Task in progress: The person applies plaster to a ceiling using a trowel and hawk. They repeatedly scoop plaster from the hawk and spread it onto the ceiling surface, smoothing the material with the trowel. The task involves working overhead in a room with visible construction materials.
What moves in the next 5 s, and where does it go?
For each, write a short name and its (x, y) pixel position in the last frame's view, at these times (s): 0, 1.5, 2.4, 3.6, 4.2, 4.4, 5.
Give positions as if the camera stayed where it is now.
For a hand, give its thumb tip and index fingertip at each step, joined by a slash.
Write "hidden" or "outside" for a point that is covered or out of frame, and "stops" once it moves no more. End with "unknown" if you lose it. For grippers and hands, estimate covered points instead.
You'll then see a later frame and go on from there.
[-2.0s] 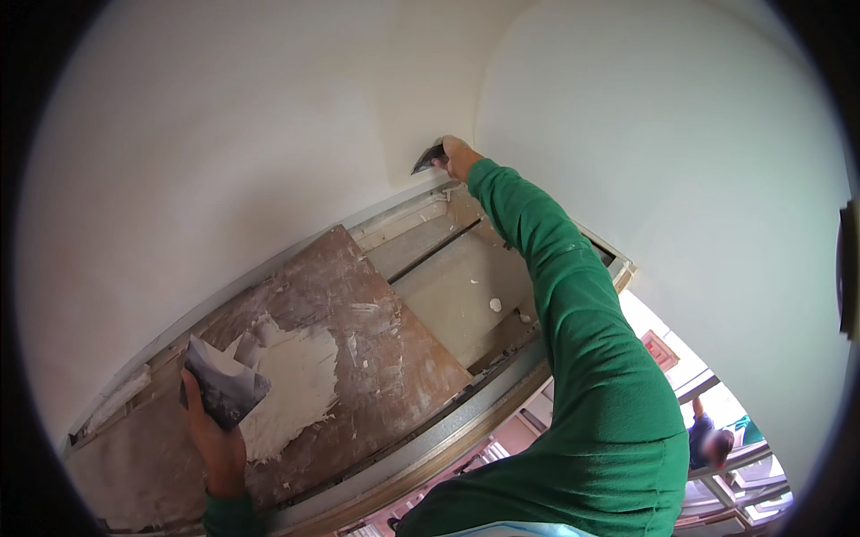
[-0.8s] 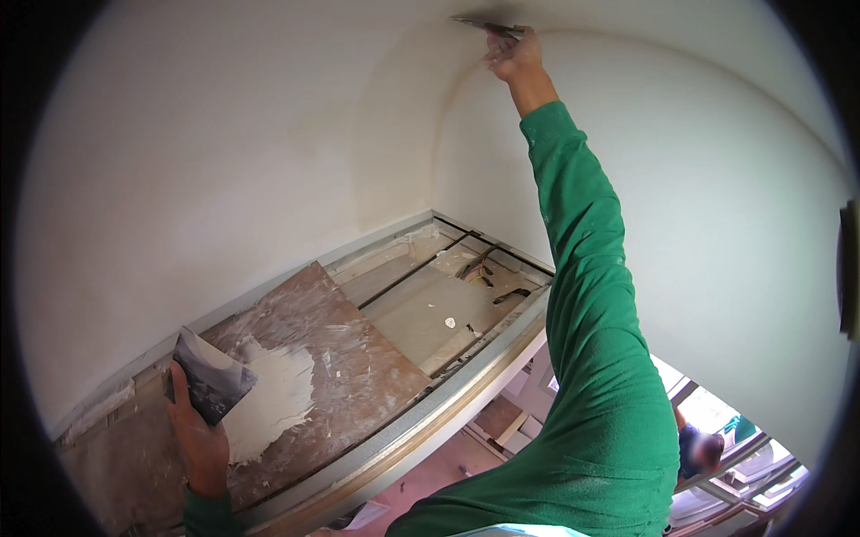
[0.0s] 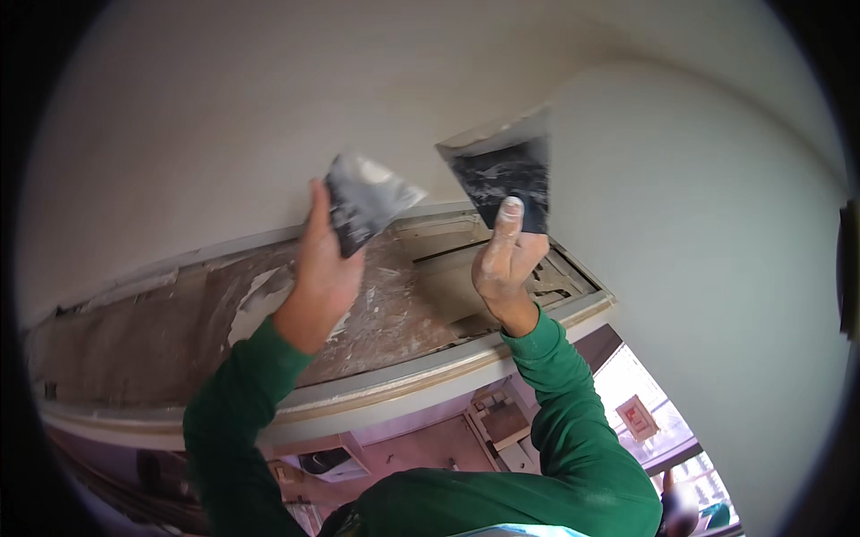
wide dark metal plaster scraper: (505, 172) (472, 196) (369, 230) (303, 312) (322, 238) (266, 278) (288, 262)
smaller dark metal plaster scraper: (365, 200) (374, 222) (175, 267) (185, 270) (225, 290) (238, 299) (239, 306)
left hand: (310, 190)/(339, 183) (323, 207)/(349, 204) (162, 270)/(164, 260) (159, 268)/(172, 271) (198, 277)/(212, 279) (210, 282)/(229, 286) (208, 284)/(232, 287)
right hand: (513, 204)/(503, 182) (479, 236)/(468, 212) (378, 235)/(372, 225) (338, 305)/(302, 312) (335, 250)/(333, 247) (283, 302)/(265, 266) (325, 273)/(292, 250)

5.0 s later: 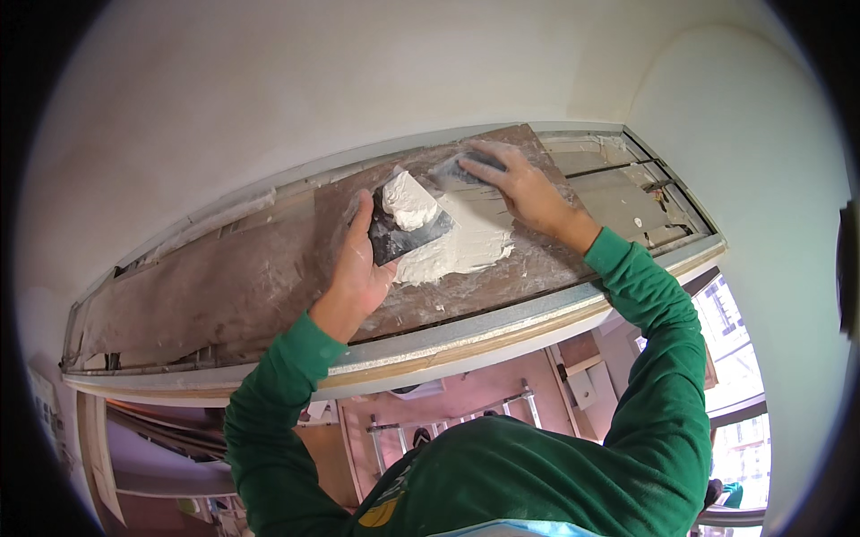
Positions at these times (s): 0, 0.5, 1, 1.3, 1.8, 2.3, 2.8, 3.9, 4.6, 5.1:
wide dark metal plaster scraper: (464, 169) (449, 164) (454, 151) (408, 186) (454, 155) (424, 187) (415, 162) (446, 176) (462, 148) (436, 221)
smaller dark metal plaster scraper: (407, 219) (401, 217) (382, 204) (385, 206) (381, 203) (342, 191) (383, 193) (321, 243) (278, 206) (366, 207)
left hand: (367, 195)/(393, 198) (353, 191)/(386, 191) (331, 198)/(357, 193) (334, 199)/(358, 191) (328, 198)/(351, 194) (298, 185)/(325, 172) (319, 182)/(353, 169) (270, 223)/(298, 218) (206, 209)/(249, 179) (364, 229)/(366, 192)
right hand: (505, 183)/(474, 156) (476, 149)/(455, 154) (486, 172)/(465, 159) (424, 220)/(416, 195) (484, 187)/(464, 161) (447, 171)/(437, 180) (437, 158)/(424, 168) (453, 230)/(433, 177) (470, 168)/(459, 149) (486, 198)/(458, 190)

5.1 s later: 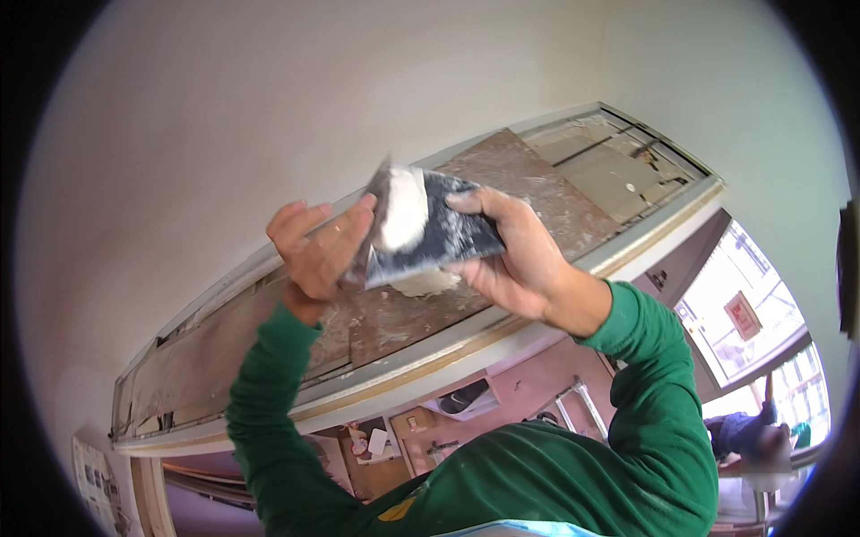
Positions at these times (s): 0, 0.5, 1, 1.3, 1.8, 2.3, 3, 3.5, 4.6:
wide dark metal plaster scraper: (427, 224) (561, 91) (540, 119) (544, 113) (540, 43) outside outside (477, 222) (487, 162)
smaller dark metal plaster scraper: (370, 226) (315, 251) (270, 272) (269, 275) (269, 277) (273, 272) (289, 270) (405, 196) (401, 167)
left hand: (372, 243)/(367, 213) (328, 283)/(319, 254) (263, 288)/(258, 268) (263, 297)/(253, 276) (262, 301)/(250, 278) (264, 298)/(255, 276) (265, 275)/(267, 265) (380, 158)/(436, 159) (402, 197)/(401, 165)
right hand: (462, 195)/(439, 196) (570, 89)/(559, 86) (555, 112)/(548, 113) (553, 104)/(545, 105) (559, 30)/(549, 31) outside outside (510, 240)/(474, 230) (521, 144)/(499, 143)

